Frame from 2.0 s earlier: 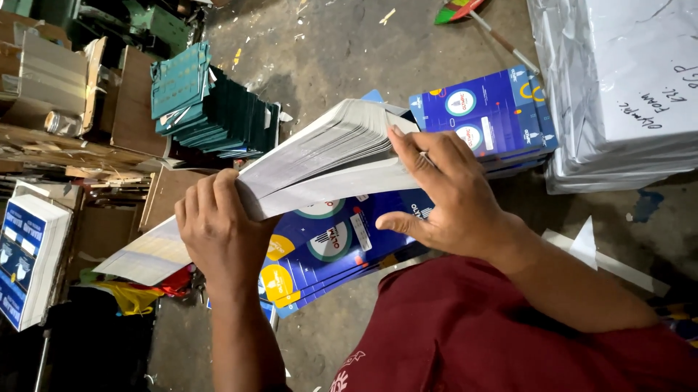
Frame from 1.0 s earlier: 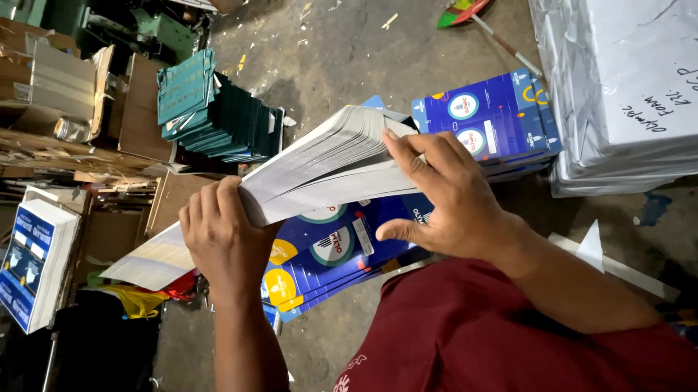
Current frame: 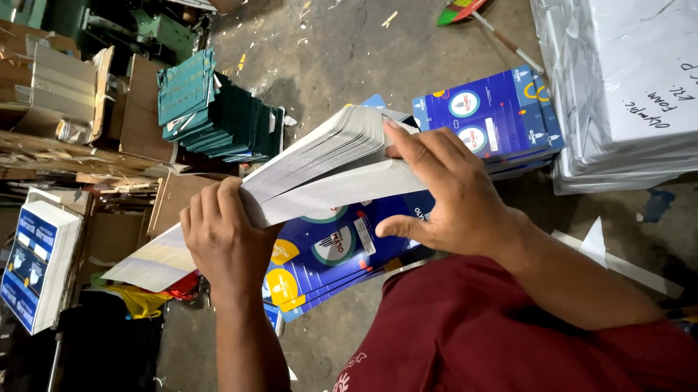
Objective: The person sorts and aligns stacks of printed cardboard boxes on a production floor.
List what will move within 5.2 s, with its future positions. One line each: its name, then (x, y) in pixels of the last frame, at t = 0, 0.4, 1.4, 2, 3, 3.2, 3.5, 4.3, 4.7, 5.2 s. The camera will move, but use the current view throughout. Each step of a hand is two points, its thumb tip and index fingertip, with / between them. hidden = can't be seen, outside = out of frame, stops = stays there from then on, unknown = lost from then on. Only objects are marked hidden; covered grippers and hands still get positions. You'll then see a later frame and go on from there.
left hand: (288, 192)/(235, 183) (279, 189)/(234, 182) (289, 194)/(234, 186) (278, 194)/(233, 182) (291, 197)/(235, 183) (287, 194)/(236, 183) (285, 192)/(237, 184) (285, 195)/(237, 185) (290, 192)/(238, 185) (268, 196)/(239, 184)
right hand: (376, 236)/(388, 132) (369, 242)/(386, 138) (371, 251)/(380, 135) (371, 252)/(382, 144) (372, 257)/(383, 139) (373, 260)/(384, 141) (374, 259)/(382, 146) (373, 271)/(381, 145) (373, 268)/(377, 148) (371, 263)/(375, 131)

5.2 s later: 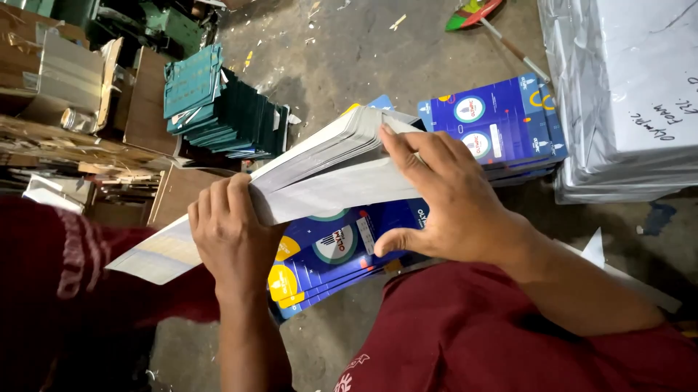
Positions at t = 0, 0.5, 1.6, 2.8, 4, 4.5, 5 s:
stack of blue Olympic box sheets: (298, 187) (296, 187) (295, 189) (287, 222) (279, 239) (277, 296) (231, 341)
stack of blue Olympic box sheets: hidden hidden hidden (325, 163) (248, 184) (284, 179) (358, 176)
left hand: (273, 191)/(245, 177) (261, 190)/(245, 177) (267, 194)/(245, 181) (309, 250)/(252, 205) (354, 257)/(288, 218) (336, 304)/(269, 276) (269, 356)/(186, 306)
right hand: (375, 259)/(384, 127) (377, 265)/(388, 138) (374, 262)/(380, 133) (392, 164)/(382, 152) (365, 152)/(378, 147) (365, 143)/(366, 138) (418, 141)/(421, 143)

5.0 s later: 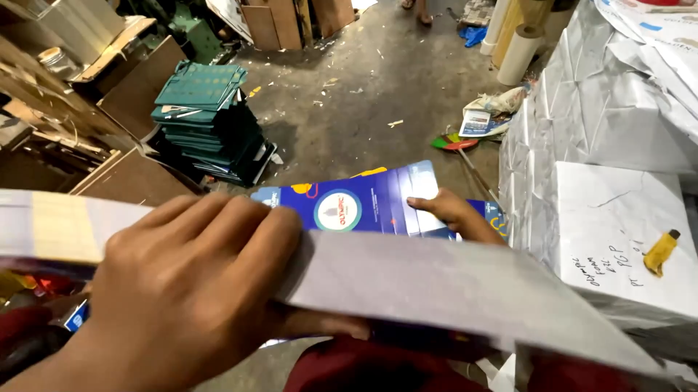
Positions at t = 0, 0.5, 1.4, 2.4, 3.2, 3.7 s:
stack of blue Olympic box sheets: (311, 278) (309, 250) (357, 240) (340, 235) (332, 218) (368, 198)
stack of blue Olympic box sheets: (349, 207) (317, 187) stops
left hand: (342, 303)/(278, 232) (372, 274)/(322, 233) (220, 275)/(232, 269) (199, 273)/(203, 282) (232, 253)/(223, 233) (249, 233)/(253, 215)
right hand: (411, 200)/(410, 203) (461, 299)/(458, 239) (479, 260)/(488, 263) (470, 236)/(465, 233) unknown

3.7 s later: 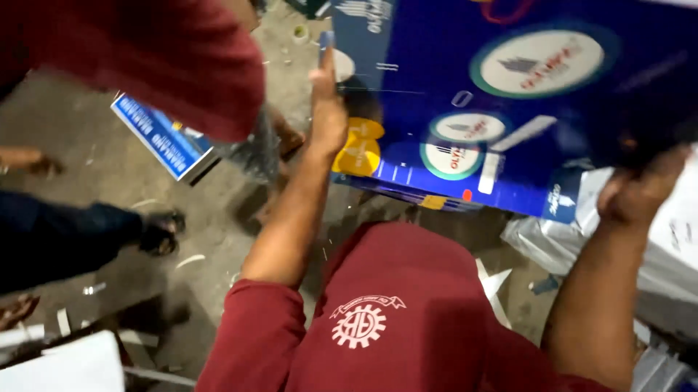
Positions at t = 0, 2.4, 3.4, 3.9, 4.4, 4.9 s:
stack of blue Olympic box sheets: (513, 82) (474, 15) (463, 98) (453, 109) (458, 94) (488, 114)
left hand: (340, 59)/(345, 38) (334, 23)/(331, 12) (302, 92)/(313, 95) (306, 117)/(306, 110) (227, 124)/(215, 87) (452, 5)/(414, 4)
right hand: (664, 142)/(670, 113) (546, 137)/(553, 124) (556, 167)/(564, 154) (555, 164)/(556, 155) (552, 176)/(539, 166) (576, 165)/(558, 168)

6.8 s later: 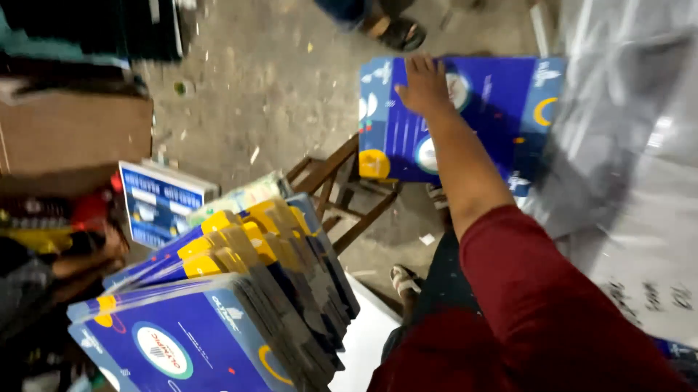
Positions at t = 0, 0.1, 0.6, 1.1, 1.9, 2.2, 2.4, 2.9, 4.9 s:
stack of blue Olympic box sheets: (458, 120) (470, 117) (448, 115) (504, 207) stops
stack of blue Olympic box sheets: (185, 348) (185, 348) (185, 348) (185, 348) (265, 385) (271, 357) (272, 326) (267, 317) outside
right hand: (402, 89)/(414, 58) (392, 80)/(404, 48) (380, 85)/(389, 50) (397, 100)/(406, 76) (372, 287)/(400, 264) (397, 274)/(410, 253) (409, 251)/(413, 233) (386, 246)/(393, 219) outside

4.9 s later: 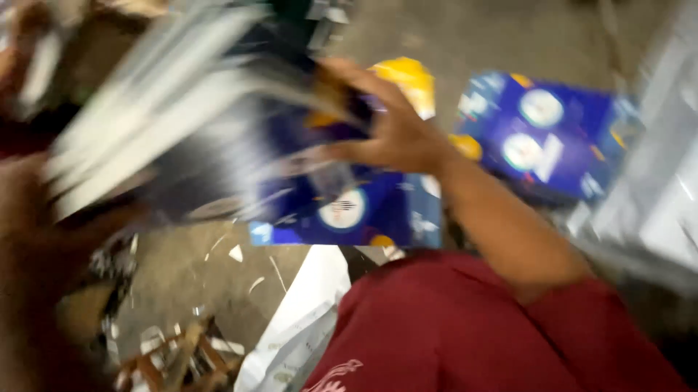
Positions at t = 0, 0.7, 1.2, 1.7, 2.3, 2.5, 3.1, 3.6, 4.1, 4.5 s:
stack of blue Olympic box sheets: (207, 131) (279, 93) (321, 105) (332, 174) (358, 143) (360, 147) (374, 159) (342, 162) (305, 143) (300, 137)
left hand: (177, 180)/(98, 138) (189, 182)/(180, 154) unknown
right hand: (324, 161)/(326, 71) (399, 72)/(411, 37) (494, 124)/(496, 98) (408, 221)/(406, 214) (502, 90)/(498, 99) (475, 99)/(473, 114) (464, 114)/(457, 127) (459, 135)/(478, 143) (503, 117)/(501, 41) (492, 132)/(484, 69)

